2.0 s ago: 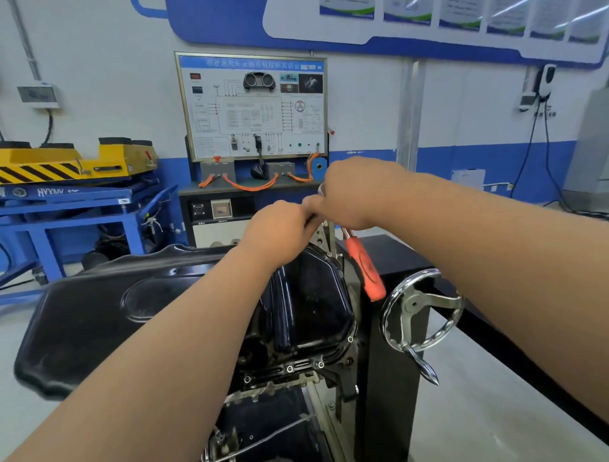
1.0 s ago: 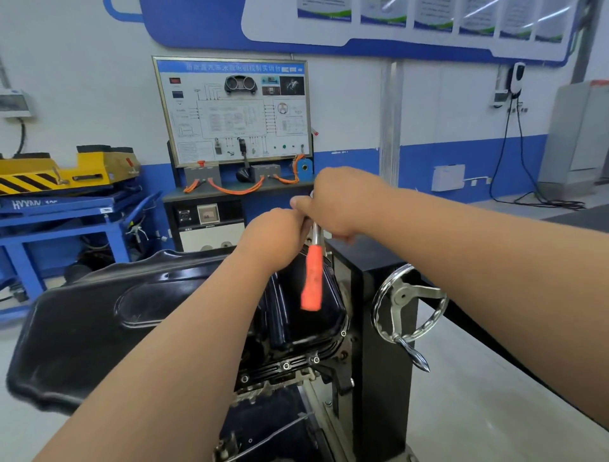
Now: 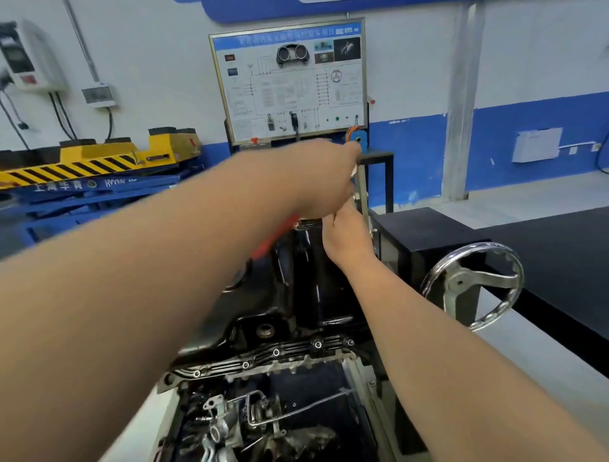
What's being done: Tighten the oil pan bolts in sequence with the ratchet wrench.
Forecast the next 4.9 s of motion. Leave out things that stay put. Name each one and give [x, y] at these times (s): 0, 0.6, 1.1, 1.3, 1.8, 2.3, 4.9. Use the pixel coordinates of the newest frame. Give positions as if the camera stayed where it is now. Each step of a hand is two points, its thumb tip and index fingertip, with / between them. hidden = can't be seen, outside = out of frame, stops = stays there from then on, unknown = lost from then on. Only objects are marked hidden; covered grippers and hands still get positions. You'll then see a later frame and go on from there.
ratchet wrench with red handle: [285, 227] [308, 105] [310, 98] [263, 113] [295, 99] hidden hidden
left hand: [349, 174]/[347, 158] [340, 151]/[365, 162] [357, 152]/[351, 156] [344, 145]/[341, 149] [355, 145]/[343, 151] [358, 160]/[349, 147] unknown
right hand: [328, 205]/[322, 215] [326, 199]/[324, 212] [326, 201]/[323, 209] [327, 199]/[324, 211] [329, 204]/[329, 208] [329, 205]/[330, 215] [330, 208]/[334, 223]

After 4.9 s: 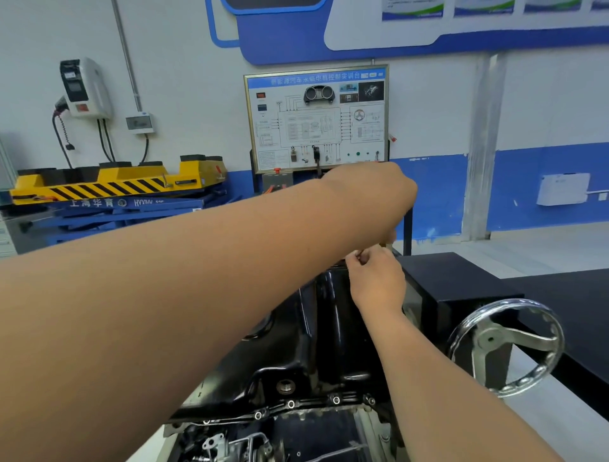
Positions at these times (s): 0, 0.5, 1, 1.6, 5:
ratchet wrench with red handle: hidden [358, 281] [339, 280] [412, 260] [458, 169]
right hand: [354, 251]/[358, 267] [345, 249]/[353, 262] [352, 255]/[355, 270] [359, 256]/[350, 253] [349, 228]/[383, 216]

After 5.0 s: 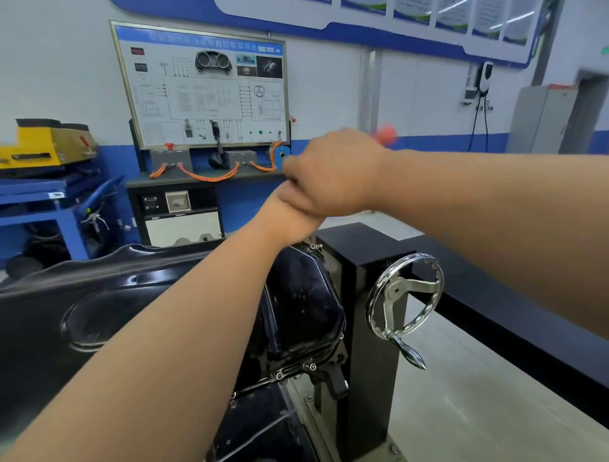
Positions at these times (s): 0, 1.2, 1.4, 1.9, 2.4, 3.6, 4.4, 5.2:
ratchet wrench with red handle: [383, 137] [315, 197] [334, 185] [384, 153] [369, 145] [389, 160] [313, 211] [316, 213]
left hand: [332, 211]/[324, 195] [340, 213]/[325, 196] [323, 204]/[317, 191] [306, 198]/[315, 193] [305, 200]/[316, 193] [297, 198]/[299, 210] [328, 224]/[304, 226] [333, 221]/[316, 219]
right hand: [284, 198]/[317, 184] [317, 170]/[325, 184] [280, 159]/[298, 167] [271, 158]/[289, 167] [266, 163]/[285, 166] [290, 164]/[302, 171] [299, 163]/[315, 172] [312, 167]/[328, 178]

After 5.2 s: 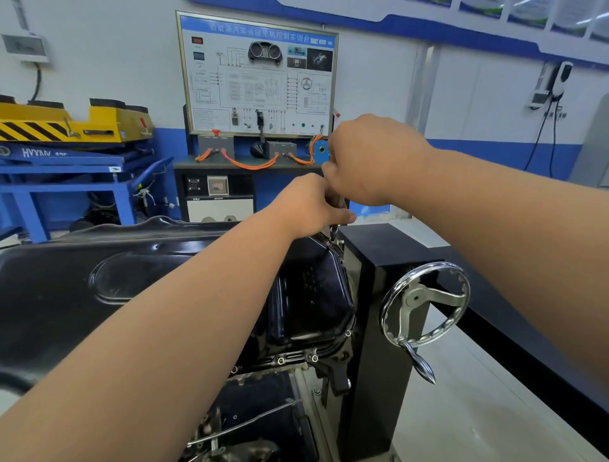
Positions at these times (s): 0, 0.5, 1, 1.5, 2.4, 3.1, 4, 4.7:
ratchet wrench with red handle: [336, 205] [419, 228] [409, 234] [432, 232] [375, 202] [357, 263] [362, 269] [399, 140]
left hand: [354, 216]/[337, 212] [360, 210]/[350, 224] [380, 204]/[368, 217] [368, 207]/[355, 216] [366, 212]/[357, 223] [352, 225]/[351, 235] [346, 228]/[344, 239] [361, 218]/[352, 232]
right hand: [336, 157]/[351, 170] [361, 174]/[369, 184] [367, 176]/[360, 192] [368, 176]/[381, 187] [381, 194]/[401, 197] [346, 213]/[391, 245] [351, 210]/[385, 243] [389, 193]/[380, 189]

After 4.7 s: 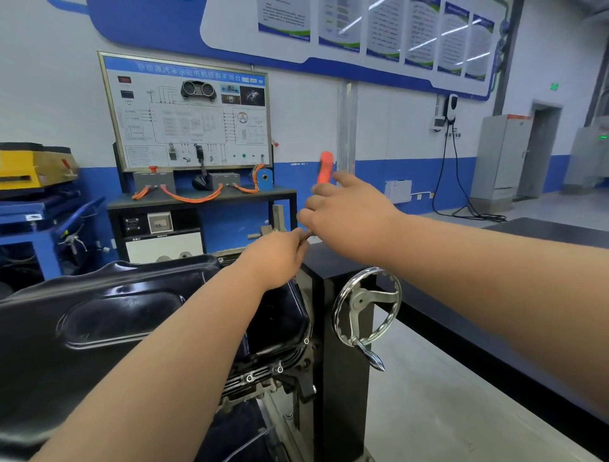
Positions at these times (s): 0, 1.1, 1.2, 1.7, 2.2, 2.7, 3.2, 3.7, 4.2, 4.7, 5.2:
ratchet wrench with red handle: [324, 177] [303, 278] [319, 283] [318, 278] [330, 282] [373, 271] [370, 189] [332, 179] [335, 180] [351, 183] [301, 232]
left hand: [304, 240]/[298, 253] [297, 247]/[298, 258] [298, 246]/[301, 259] [292, 248]/[294, 257] [294, 252]/[299, 260] [296, 244]/[299, 254] [304, 247]/[296, 259] [303, 239]/[301, 240] [304, 243]/[301, 250] [301, 242]/[298, 256] [299, 243]/[297, 254]
right hand: [321, 219]/[314, 216] [293, 227]/[322, 248] [297, 235]/[328, 245] [296, 231]/[323, 241] [299, 239]/[327, 246] [309, 229]/[323, 230] [321, 223]/[321, 226] [318, 222]/[306, 223] [317, 224]/[308, 220] [311, 227]/[307, 226] [313, 226]/[314, 227]

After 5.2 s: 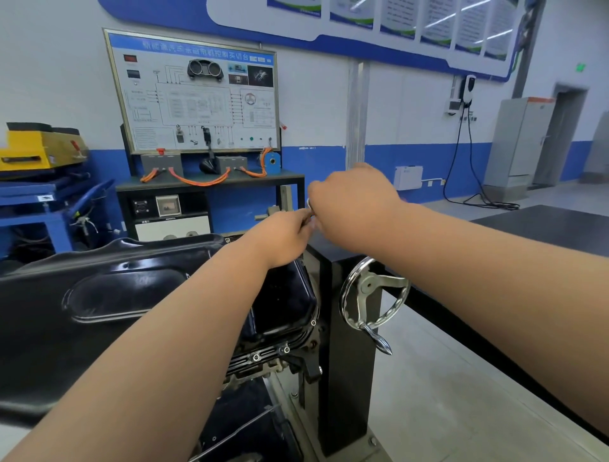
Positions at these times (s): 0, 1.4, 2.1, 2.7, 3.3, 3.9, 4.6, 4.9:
ratchet wrench with red handle: [310, 211] [367, 162] [304, 261] [368, 252] [346, 159] [303, 209] [312, 250] [346, 155]
right hand: [322, 205]/[323, 207] [322, 201]/[318, 202] [295, 212]/[327, 224] [310, 208]/[330, 211] [324, 202]/[312, 203] [321, 196]/[326, 204] [317, 208]/[326, 215] [326, 199]/[310, 194]

